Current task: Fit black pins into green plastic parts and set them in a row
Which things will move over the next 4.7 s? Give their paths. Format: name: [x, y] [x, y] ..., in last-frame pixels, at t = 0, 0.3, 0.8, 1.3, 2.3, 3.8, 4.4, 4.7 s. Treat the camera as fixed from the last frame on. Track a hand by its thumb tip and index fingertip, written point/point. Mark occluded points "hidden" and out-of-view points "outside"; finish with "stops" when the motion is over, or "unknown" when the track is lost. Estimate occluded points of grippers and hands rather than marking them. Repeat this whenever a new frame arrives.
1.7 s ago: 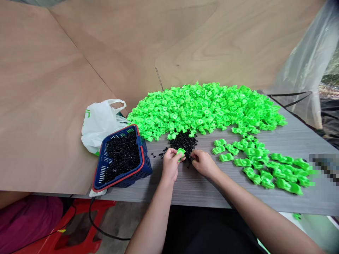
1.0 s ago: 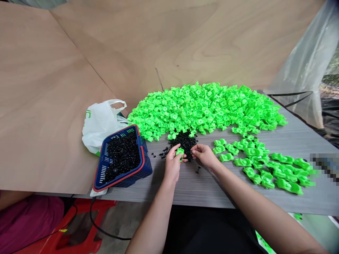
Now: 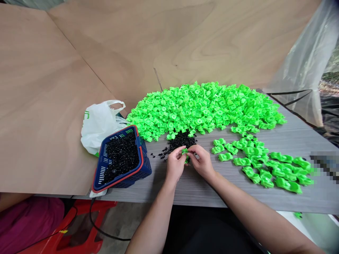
green plastic part: [171, 135] [171, 135] [171, 135] [171, 135] [171, 135] [171, 136] [170, 135] [184, 148]
left hand: [187, 153]/[186, 146] [187, 154]/[186, 146] [186, 152]/[186, 147] [184, 150]/[185, 147] [188, 151]/[186, 143] [169, 139]/[169, 133] [171, 136]/[168, 129] [184, 148]/[186, 143]
right hand: [190, 153]/[187, 153] [189, 154]/[186, 154] [189, 155]/[185, 154] [189, 154]/[188, 153] [190, 149]/[187, 146] [228, 183]/[225, 186] [194, 145]/[197, 147] [194, 142]/[197, 144]

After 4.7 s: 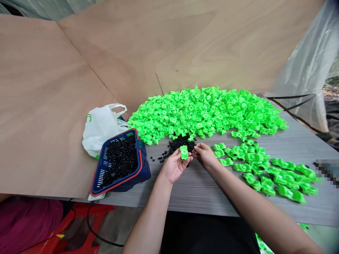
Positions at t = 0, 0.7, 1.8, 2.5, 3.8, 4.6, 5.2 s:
green plastic part: [184, 152] [186, 157] [188, 161] [187, 159] [182, 158] stops
small black pin: [194, 149] [192, 153] [188, 156] [188, 155] hidden hidden hidden
left hand: [183, 153]/[186, 147] [188, 157]/[187, 148] [188, 155]/[189, 152] [186, 155]/[187, 151] [184, 156]/[180, 153] [184, 157]/[180, 148] [184, 156]/[183, 150]
right hand: [194, 146]/[197, 149] [192, 154]/[193, 151] [191, 158]/[189, 160] [190, 157]/[188, 154] [195, 162]/[191, 161] [195, 153]/[195, 151] [194, 152]/[193, 153]

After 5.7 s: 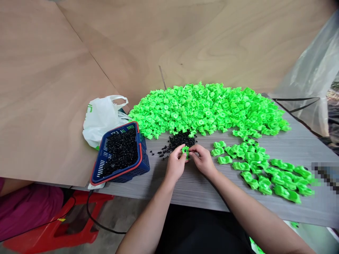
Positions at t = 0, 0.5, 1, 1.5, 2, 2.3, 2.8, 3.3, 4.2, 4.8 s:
green plastic part: [185, 152] [186, 153] [186, 153] [185, 155] [186, 154] [187, 155] [188, 155] [215, 165] hidden hidden
green plastic part: hidden hidden hidden hidden hidden hidden hidden hidden [170, 126] [178, 138]
left hand: [187, 153]/[186, 144] [187, 153]/[187, 145] [186, 152]/[187, 146] [185, 151]/[186, 147] [185, 152]/[187, 148] [186, 152]/[188, 148] [188, 153]/[184, 151] [174, 141]/[174, 142] [172, 127]/[170, 124] [180, 140]/[178, 130]
right hand: [191, 153]/[189, 151] [191, 153]/[189, 154] [191, 153]/[189, 155] [190, 155]/[187, 154] [190, 154]/[188, 150] [191, 154]/[188, 151] [191, 154]/[187, 151] [217, 167]/[211, 163] [214, 160]/[211, 163] [196, 156]/[196, 154]

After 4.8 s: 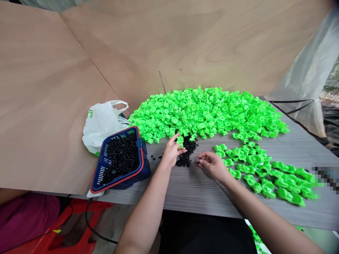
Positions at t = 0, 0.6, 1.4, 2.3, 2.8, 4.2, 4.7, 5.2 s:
green plastic part: [180, 142] [192, 153] [192, 154] [193, 156] [193, 157] [189, 158] [192, 158] [192, 159]
small black pin: [199, 162] [194, 151] [194, 153] [194, 154] [194, 154] hidden hidden hidden
left hand: [182, 144]/[179, 134] [196, 156]/[193, 146] [197, 157]/[195, 146] [193, 154]/[194, 149] [193, 154]/[195, 150] [192, 156]/[190, 148] [194, 158]/[194, 148] [193, 156]/[195, 149]
right hand: [198, 160]/[198, 158] [196, 153]/[194, 151] [197, 154]/[194, 151] [197, 156]/[197, 154] [198, 155]/[197, 154] [197, 155]/[197, 156] [196, 156]/[194, 158] [197, 157]/[193, 159]

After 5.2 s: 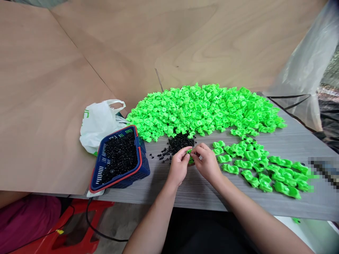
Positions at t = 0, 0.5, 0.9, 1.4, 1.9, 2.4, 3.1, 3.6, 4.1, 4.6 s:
green plastic part: [190, 156] [189, 155] [189, 155] [190, 157] [195, 159] [208, 158] [209, 169] hidden hidden hidden
green plastic part: hidden hidden hidden hidden hidden hidden [170, 131] [167, 131] [169, 136] [177, 149]
left hand: [191, 153]/[192, 147] [191, 153]/[191, 148] [190, 152]/[190, 148] [190, 154]/[191, 148] [197, 158]/[197, 148] [175, 139]/[175, 135] [173, 134]/[171, 130] [169, 132]/[168, 132] [170, 137]/[163, 129] [177, 152]/[175, 142]
right hand: [194, 154]/[191, 156] [193, 155]/[193, 153] [193, 154]/[192, 150] [194, 155]/[192, 152] [195, 157]/[193, 153] [214, 158]/[206, 157] [215, 172]/[212, 174] [208, 166]/[210, 167] [191, 159]/[188, 158] [190, 156]/[189, 155]

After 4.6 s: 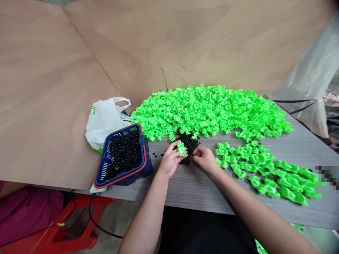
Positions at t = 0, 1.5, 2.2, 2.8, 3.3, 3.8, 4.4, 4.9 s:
green plastic part: [181, 149] [189, 159] [190, 157] [190, 157] [178, 152] [178, 154] [179, 154] [184, 157]
small black pin: [193, 155] [190, 154] [192, 153] [192, 153] [176, 151] hidden hidden hidden
left hand: [182, 151]/[180, 141] [189, 152]/[191, 150] [191, 153]/[192, 150] [191, 154]/[192, 150] [184, 153]/[177, 146] [181, 153]/[175, 153] [182, 154]/[178, 146] [187, 157]/[184, 149]
right hand: [194, 157]/[193, 156] [195, 156]/[189, 157] [194, 154]/[193, 153] [194, 156]/[194, 153] [195, 160]/[194, 159] [189, 164]/[186, 160] [191, 158]/[192, 157] [194, 154]/[195, 153]

